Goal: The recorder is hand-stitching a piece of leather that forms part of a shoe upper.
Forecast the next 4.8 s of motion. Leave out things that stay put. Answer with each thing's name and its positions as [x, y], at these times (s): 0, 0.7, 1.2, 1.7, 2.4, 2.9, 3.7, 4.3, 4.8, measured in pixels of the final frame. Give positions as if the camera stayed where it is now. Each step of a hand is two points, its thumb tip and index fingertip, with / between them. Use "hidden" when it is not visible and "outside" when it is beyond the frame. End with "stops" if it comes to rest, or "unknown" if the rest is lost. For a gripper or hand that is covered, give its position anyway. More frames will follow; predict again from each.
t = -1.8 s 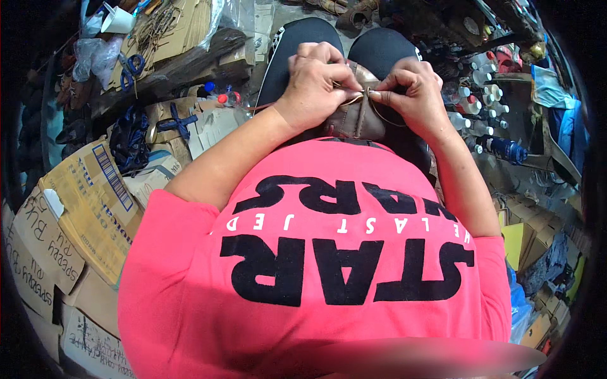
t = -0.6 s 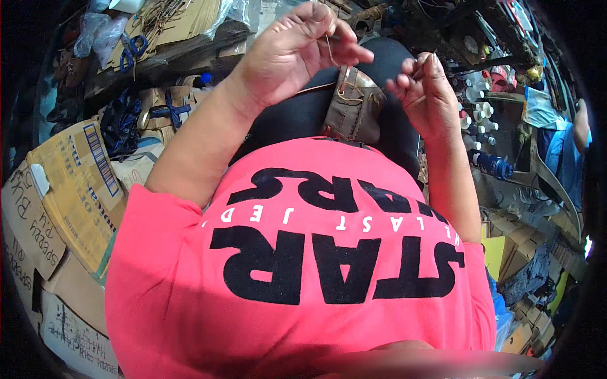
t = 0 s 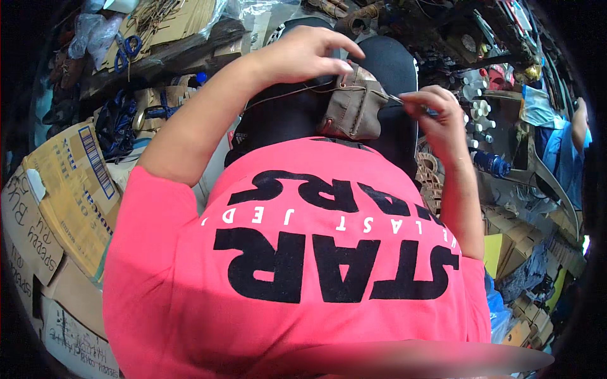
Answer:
tan stitching thread: [365, 90] [351, 90] [348, 92] [350, 95] [353, 97] [354, 96] [366, 93] [356, 94] [363, 91]
metal sewing needle: [395, 99] [381, 90] [377, 89] [377, 94] [372, 95] [372, 96] [372, 94] [373, 92] [378, 92]
left hand: [346, 69]/[357, 56] [357, 83]/[366, 70] [361, 83]/[370, 74] [360, 88]/[370, 79] [356, 90]/[367, 78] [337, 83]/[346, 81] [345, 91]/[355, 90] [338, 84]/[351, 85] [347, 84]/[348, 77]
right hand: [408, 109]/[403, 99] [394, 98]/[391, 91] [388, 95]/[386, 87] [391, 97]/[387, 91] [381, 105]/[380, 95] [396, 104]/[380, 93] [393, 102]/[378, 94] [391, 102]/[380, 92] [387, 101]/[386, 89]

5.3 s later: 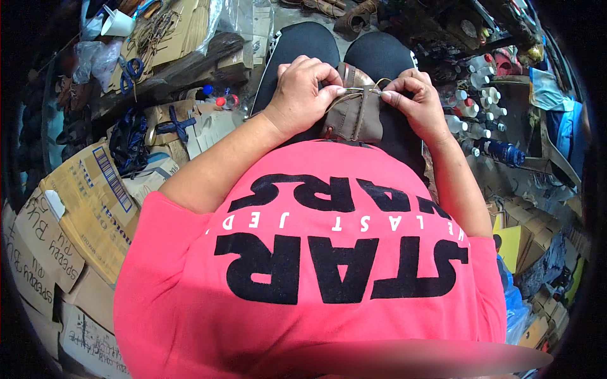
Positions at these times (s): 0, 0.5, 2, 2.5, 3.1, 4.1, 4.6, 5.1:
tan stitching thread: [360, 92] [362, 92] [352, 83] [346, 80] [351, 81] [356, 89] [371, 62] [371, 59]
metal sewing needle: [376, 91] [374, 91] hidden hidden hidden [360, 60] hidden hidden
metal sewing needle: [353, 89] [355, 89] hidden hidden hidden [364, 96] [371, 98] hidden
left hand: [339, 89]/[332, 85] [343, 93]/[338, 89] [273, 74]/[273, 70] [257, 21]/[260, 32] [240, 32]/[241, 21] [338, 56]/[344, 49] [344, 79]/[347, 75] [348, 87]/[356, 83]
right hand: [383, 97]/[389, 92] [378, 97]/[384, 92] [428, 101]/[428, 103] [457, 69]/[449, 77] [477, 80]/[470, 67] [369, 98]/[369, 91] [377, 101]/[378, 95] [391, 93]/[390, 76]

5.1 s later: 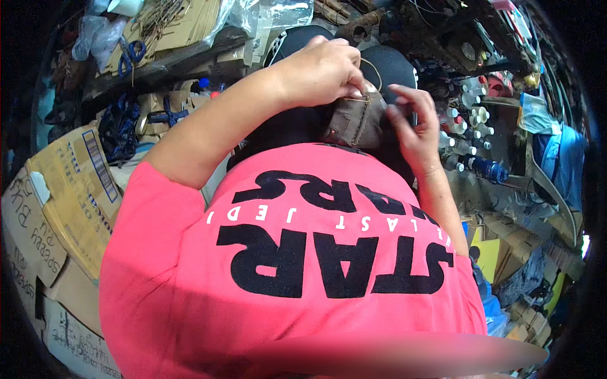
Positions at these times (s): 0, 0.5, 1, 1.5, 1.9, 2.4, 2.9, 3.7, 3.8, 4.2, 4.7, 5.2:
brown leather shoe upper: [356, 118] [355, 98] [353, 74] [340, 89] [346, 77] [356, 84] [364, 87] [357, 86] [357, 86] [357, 86] [360, 87] [363, 95]
tan stitching thread: [376, 72] [317, 55] [278, 72] [312, 78] [338, 66] [349, 70] [358, 74] [324, 44] [327, 44] [335, 66] [356, 78] hidden
metal sewing needle: hidden hidden hidden hidden hidden hidden hidden outside [274, 7] [321, 42] [357, 77] hidden
left hand: [350, 96]/[358, 94] [360, 128]/[372, 124] [353, 141]/[359, 132] [306, 110]/[311, 98] [320, 56]/[332, 57] [345, 76]/[347, 72] [334, 81]/[332, 54] [296, 12]/[300, 17] outside [288, 13]/[288, 22] [341, 73]/[345, 71] [353, 74]/[355, 75]
right hand: [390, 107]/[392, 90] [377, 116]/[387, 89] [334, 103]/[334, 70] [366, 121]/[373, 104] [373, 99]/[370, 82] [374, 100]/[372, 83] [393, 104]/[391, 96] [466, 95]/[460, 90] [466, 84]/[459, 79] [449, 97]/[445, 96] [402, 104]/[403, 95] [388, 107]/[386, 90]

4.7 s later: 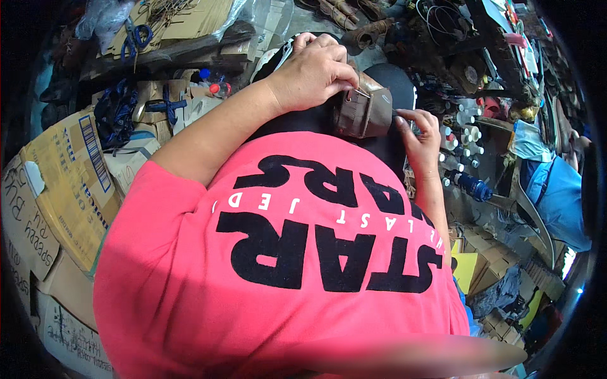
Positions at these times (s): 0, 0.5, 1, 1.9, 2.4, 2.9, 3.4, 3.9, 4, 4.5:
brown leather shoe upper: [365, 107] [366, 113] [363, 110] [371, 110] [375, 114] [373, 118] [364, 112] stops
tan stitching thread: [360, 93] hidden hidden hidden [406, 119] [407, 120] [400, 134] [407, 118] [409, 120] [420, 92]
metal sewing needle: [361, 93] hidden hidden hidden hidden hidden [444, 113] hidden hidden hidden
left hand: [347, 87]/[351, 85] [359, 90]/[360, 90] [358, 90]/[364, 86] [362, 132]/[375, 83] [362, 132]/[375, 88] [365, 130]/[367, 91] [442, 111]/[430, 112] [434, 90]/[425, 92] [408, 113]/[403, 110] [420, 92]/[419, 94]
right hand: [399, 121]/[401, 113] [385, 123]/[386, 107] [379, 118]/[379, 105] [386, 126]/[383, 116] [447, 146]/[444, 145] [458, 123]/[450, 125] [433, 145]/[428, 133] [456, 114]/[443, 107] [455, 119]/[443, 113] [433, 95]/[431, 84]

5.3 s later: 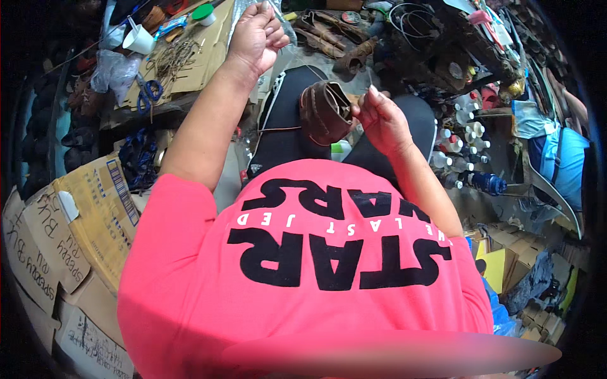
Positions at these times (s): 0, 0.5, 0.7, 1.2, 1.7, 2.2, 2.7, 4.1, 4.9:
blue-handled scissors: [148, 93] [148, 93] [148, 93] [148, 93] [148, 93] [148, 93] [148, 93] [126, 94] [433, 116]
tan stitching thread: [318, 74] [356, 88] [373, 96] [411, 116] [408, 93] [399, 107] hidden [405, 136] [399, 137]
left hand: [264, 3]/[263, 14] [274, 36]/[281, 42] [389, 90]/[390, 82] [398, 122]/[401, 119] [402, 95]/[403, 97] [383, 50]/[385, 65] [263, 12]/[262, 23] [116, 98]/[134, 81] [433, 132]/[445, 100]
right hand: [373, 90]/[375, 115] [399, 101]/[380, 90] [377, 101]/[368, 89] [439, 106]/[418, 102] [419, 88]/[417, 82] [443, 111]/[432, 110] [388, 124]/[385, 137] [457, 119]/[450, 109] [439, 122]/[426, 104]

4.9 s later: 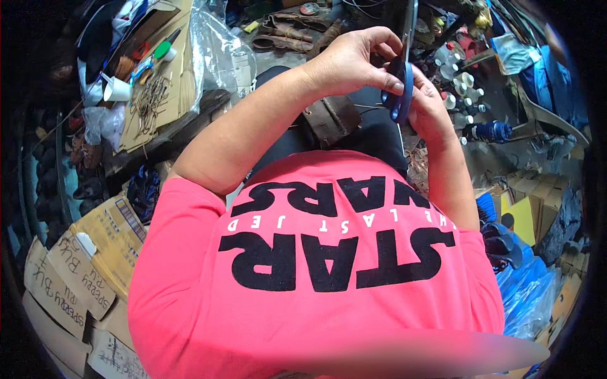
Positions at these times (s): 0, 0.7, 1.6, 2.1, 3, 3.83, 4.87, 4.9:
blue-handled scissors: [402, 76] [408, 88] [409, 126] [380, 106] [405, 98] [237, 83] [139, 116] [139, 116]
tan stitching thread: [370, 107] [373, 106] [358, 67] [390, 45] hidden hidden hidden hidden
left hand: [401, 91]/[403, 55] [384, 85]/[362, 63] [382, 41]/[380, 53] [393, 58]/[386, 64] [145, 73]/[139, 75] [298, 83]/[299, 50] [219, 95]/[209, 80] [249, 100]/[241, 82]
right hand: [404, 79]/[388, 66] [404, 108]/[389, 93] [404, 153]/[410, 127] [378, 134]/[384, 109] [407, 114]/[412, 105] [295, 101]/[283, 80] [391, 60]/[397, 57] [408, 59]/[415, 57]

